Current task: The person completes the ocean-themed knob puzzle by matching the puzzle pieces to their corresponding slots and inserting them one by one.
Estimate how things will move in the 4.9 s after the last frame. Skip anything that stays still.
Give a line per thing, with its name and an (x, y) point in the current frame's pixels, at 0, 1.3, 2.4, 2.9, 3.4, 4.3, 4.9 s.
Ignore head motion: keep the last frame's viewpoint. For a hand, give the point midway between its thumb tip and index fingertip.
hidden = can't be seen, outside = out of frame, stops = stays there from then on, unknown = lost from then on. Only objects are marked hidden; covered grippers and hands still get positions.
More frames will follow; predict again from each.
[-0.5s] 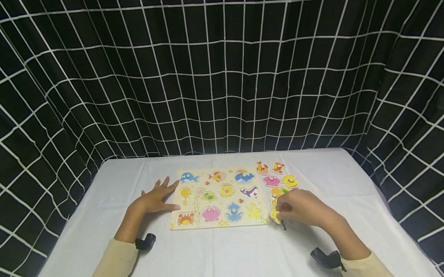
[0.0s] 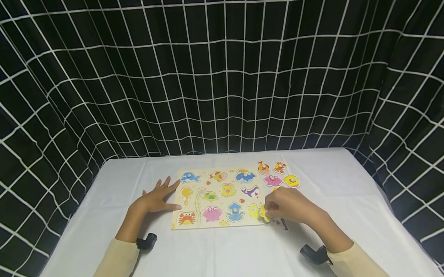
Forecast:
yellow starfish puzzle piece: (264, 212) (254, 211) stops
right hand: (274, 206) (260, 204) (260, 204) (269, 201) (282, 209) (285, 211) (289, 214)

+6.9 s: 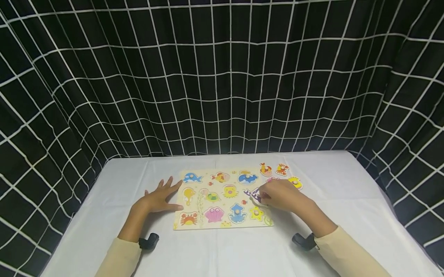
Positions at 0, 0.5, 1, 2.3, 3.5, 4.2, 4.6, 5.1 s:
orange seahorse puzzle piece: (280, 197) (280, 197) (280, 197) (280, 197) (279, 199) (255, 199) (238, 198) (216, 197)
right hand: (268, 195) (263, 191) (260, 190) (282, 189) (282, 191) (262, 192) (245, 191) (227, 188)

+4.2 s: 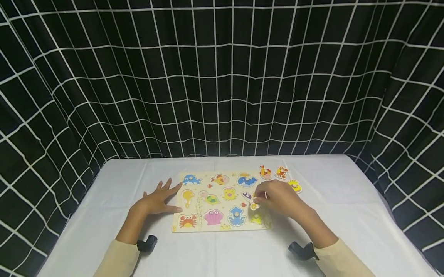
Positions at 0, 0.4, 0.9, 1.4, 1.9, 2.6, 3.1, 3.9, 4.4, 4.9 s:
orange seahorse puzzle piece: (255, 202) (238, 200) (216, 199) (197, 200) (188, 199) stops
right hand: (262, 195) (245, 193) (226, 190) (210, 190) (200, 190) (197, 189) (202, 189) (239, 190) (263, 183) (274, 179)

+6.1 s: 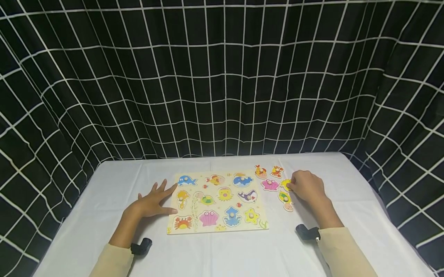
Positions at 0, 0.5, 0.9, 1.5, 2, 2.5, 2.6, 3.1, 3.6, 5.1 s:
yellow pufferfish puzzle piece: (288, 185) (290, 185) (290, 186) (291, 186) (285, 181) (275, 180) (270, 181) (246, 190) (231, 195) (224, 195)
right hand: (293, 181) (294, 179) (296, 181) (297, 179) (289, 176) (279, 175) (276, 175) (254, 184) (243, 187) (233, 187)

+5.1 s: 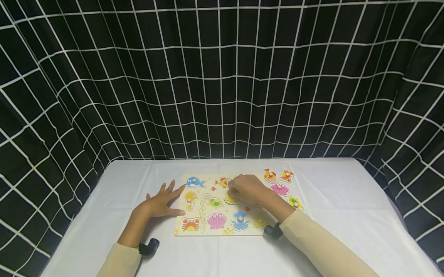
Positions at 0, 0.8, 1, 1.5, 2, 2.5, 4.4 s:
right hand: (242, 190) (240, 190) (241, 190) (242, 191) (241, 191) (259, 191) (298, 201)

